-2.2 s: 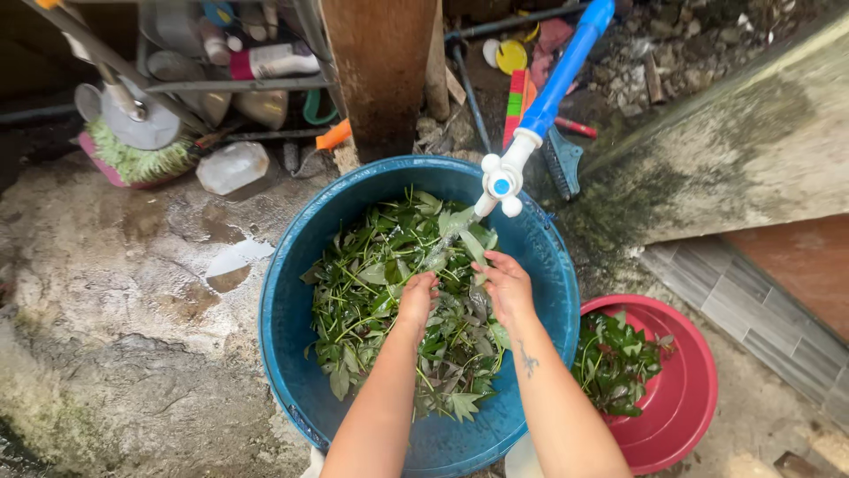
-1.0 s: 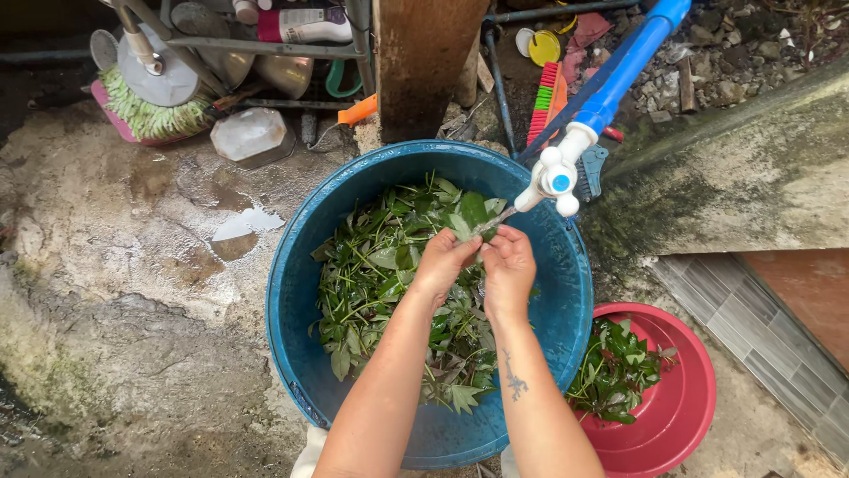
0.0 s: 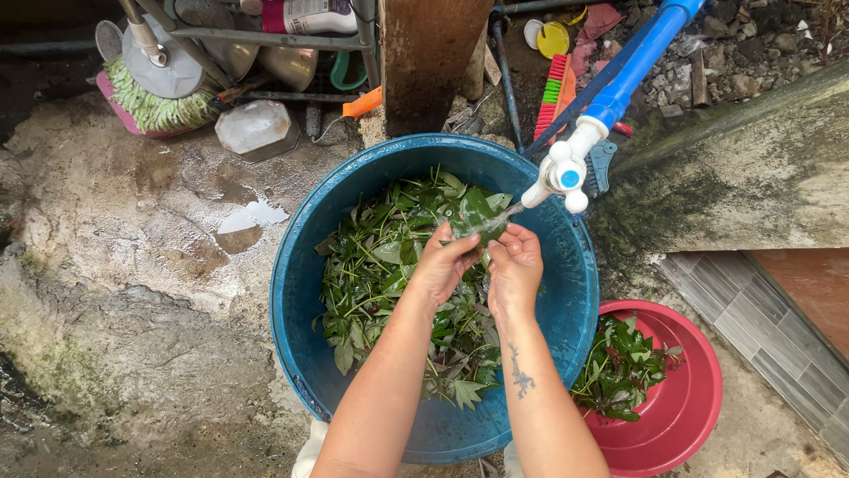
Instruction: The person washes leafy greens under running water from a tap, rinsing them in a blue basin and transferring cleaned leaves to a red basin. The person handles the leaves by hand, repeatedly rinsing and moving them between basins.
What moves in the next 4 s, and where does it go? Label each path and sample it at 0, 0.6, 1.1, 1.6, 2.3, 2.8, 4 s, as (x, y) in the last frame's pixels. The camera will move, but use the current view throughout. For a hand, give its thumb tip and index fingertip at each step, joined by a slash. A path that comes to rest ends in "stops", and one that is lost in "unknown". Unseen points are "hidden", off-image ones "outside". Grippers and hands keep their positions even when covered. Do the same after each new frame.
bunch of green leaves: (476, 216) (464, 232) (465, 243) (458, 238) (450, 235) (452, 233) (472, 238)
left hand: (475, 236)/(474, 218) (463, 251)/(463, 219) (472, 260)/(474, 247) (457, 243)/(456, 233) (428, 224)/(443, 220) (433, 225)/(444, 218) (462, 250)/(469, 248)
right hand: (493, 242)/(507, 227) (495, 229)/(477, 245) (477, 237)/(468, 241) (506, 231)/(488, 238) (446, 287)/(446, 273) (449, 283)/(450, 265) (499, 246)/(504, 224)

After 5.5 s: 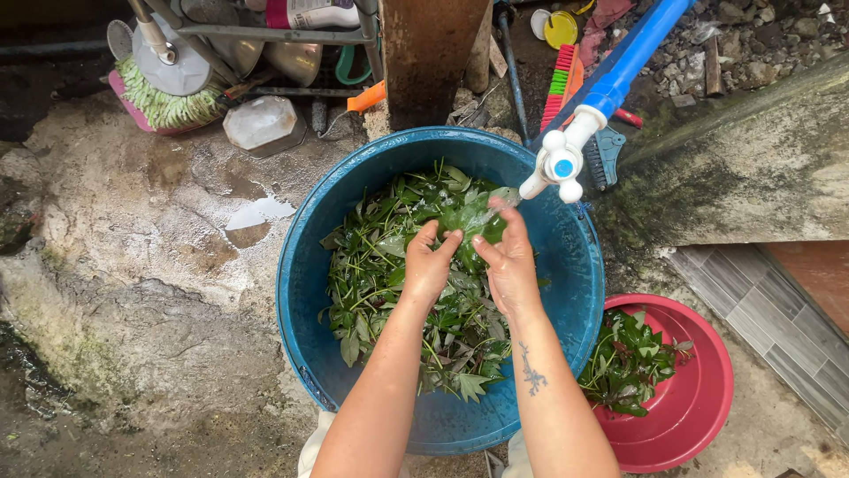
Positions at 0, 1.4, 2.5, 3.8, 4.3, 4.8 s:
bunch of green leaves: (468, 222) (452, 222) (452, 209) (681, 391) (643, 367) (643, 367)
left hand: (460, 231)/(461, 227) (445, 229)/(448, 232) (444, 219)/(438, 200) (650, 402)/(657, 400) (517, 335)/(521, 331) (443, 332)/(434, 320)
right hand: (475, 239)/(496, 198) (472, 226)/(469, 232) (475, 254)/(479, 236) (737, 448)/(743, 451) (589, 344)/(593, 340) (456, 331)/(471, 291)

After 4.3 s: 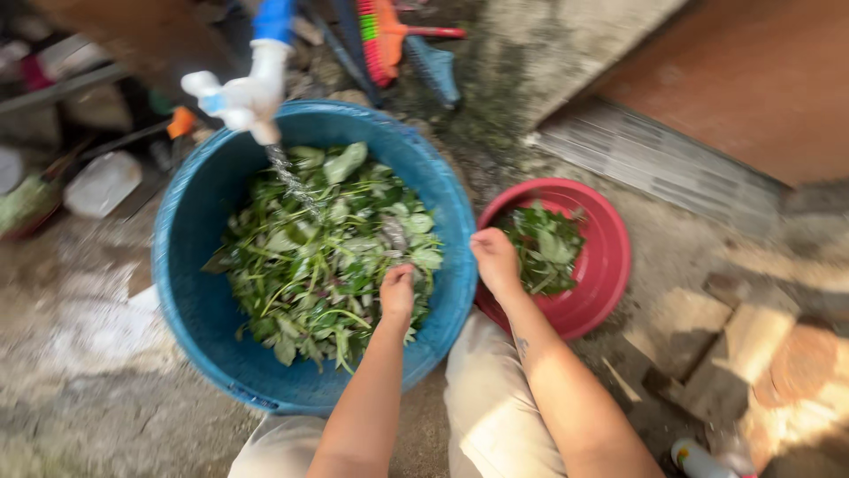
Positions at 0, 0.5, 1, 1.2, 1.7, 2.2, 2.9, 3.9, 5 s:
leafy green sprig with long stem: hidden (363, 268) (346, 224) (319, 194) (290, 196) (301, 190) (290, 187) stops
left hand: (410, 264)/(414, 259) (356, 294)/(344, 287) (326, 278)/(322, 279) (283, 252)/(298, 246) (297, 208)/(294, 199) (300, 214)/(307, 212) (288, 205)/(296, 200) (290, 208)/(285, 204) (268, 210)/(273, 208)
right hand: (470, 243)/(472, 238) (366, 287)/(364, 247) (348, 223)/(356, 207) (335, 194)/(334, 184) (303, 209)/(294, 191) (325, 164)/(326, 159) (301, 179)/(300, 172) (285, 196)/(286, 171) (304, 173)/(306, 158)

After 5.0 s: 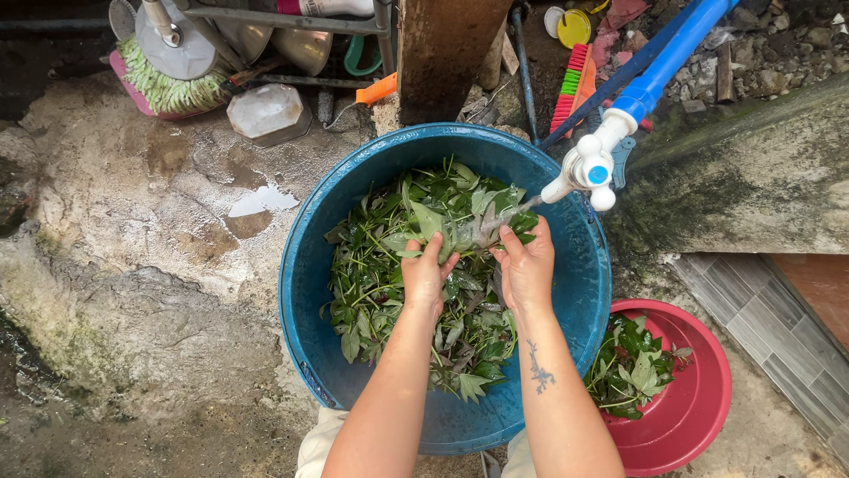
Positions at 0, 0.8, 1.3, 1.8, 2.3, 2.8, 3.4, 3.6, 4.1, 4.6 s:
leafy green sprig with long stem: (468, 228) (468, 227) (458, 227) (459, 226) (460, 224) (458, 227) (463, 226) (468, 223) (475, 219) (482, 215)
left hand: (436, 234)/(437, 233) (458, 235)/(462, 233) (460, 237)/(458, 229) (462, 237)/(463, 233) (469, 243)/(470, 235) (437, 230)/(441, 221) (439, 229)/(451, 221) (448, 229)/(454, 215) (455, 234)/(469, 225) (473, 240)/(474, 234)
right hand: (503, 226)/(512, 214) (467, 243)/(481, 223) (468, 251)/(473, 238) (482, 236)/(494, 220) (485, 234)/(493, 224) (502, 226)/(502, 217) (490, 231)/(496, 210) (501, 221)/(505, 210) (488, 231)/(498, 216) (497, 229)/(508, 211)

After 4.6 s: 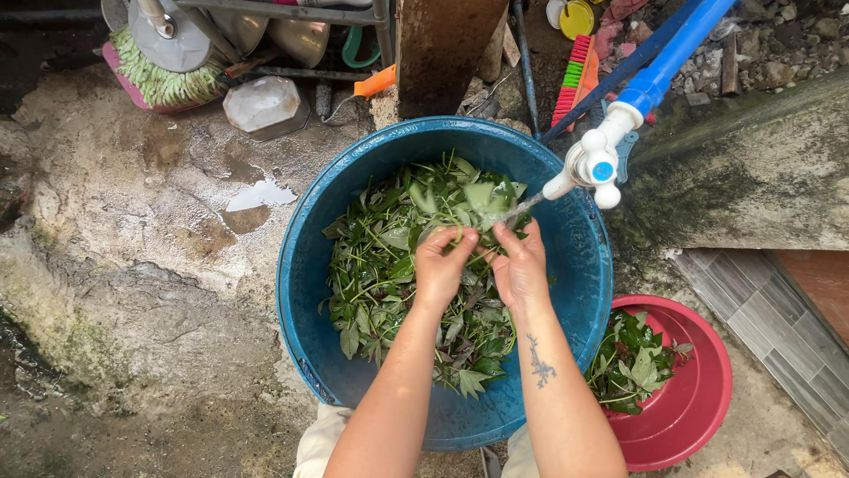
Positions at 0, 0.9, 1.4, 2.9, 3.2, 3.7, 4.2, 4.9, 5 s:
leafy green sprig with long stem: (483, 212) (485, 215) (480, 221) (485, 227) (482, 223) (479, 223) (497, 213) (483, 227) (476, 235)
left hand: (474, 237)/(474, 231) (465, 235)/(463, 229) (462, 235)/(468, 227) (434, 222)/(442, 222) (460, 228)/(476, 229) (468, 232)/(476, 225) (483, 263)/(480, 257) (455, 242)/(447, 231) (454, 232)/(456, 220)
right hand: (498, 227)/(508, 209) (493, 236)/(503, 209) (487, 236)/(498, 213) (499, 233)/(511, 217) (473, 233)/(490, 211) (481, 236)/(488, 223) (509, 225)/(510, 206) (490, 233)/(496, 223) (481, 235)/(485, 227)

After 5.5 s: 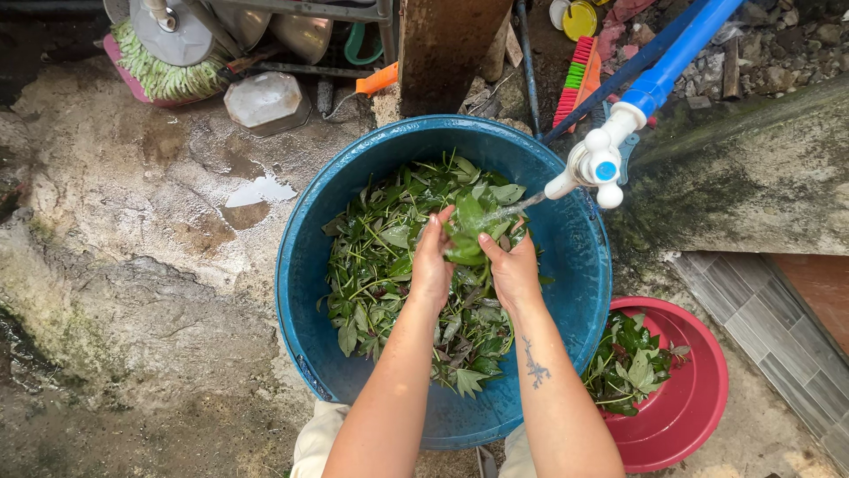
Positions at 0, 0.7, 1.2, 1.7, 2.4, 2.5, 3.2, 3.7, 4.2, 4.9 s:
leafy green sprig with long stem: (474, 228) (469, 224) (440, 220) (413, 225) (405, 224) (407, 225) (446, 226) (447, 221) (463, 214) (469, 222)
left hand: (432, 221)/(452, 212) (493, 257)/(472, 218) (465, 238)/(462, 222) (443, 237)/(438, 221) (432, 233)/(424, 217) (433, 233)/(426, 216) (464, 240)/(450, 225) (434, 225)/(431, 216) (434, 224)/(447, 224) (425, 223)/(477, 228)
right hand: (480, 236)/(493, 208) (519, 229)/(487, 218) (507, 228)/(490, 221) (501, 229)/(498, 223) (476, 230)/(487, 215) (476, 224)/(477, 216) (467, 254)/(460, 244) (483, 231)/(480, 221) (494, 213)/(488, 190) (470, 246)/(496, 217)

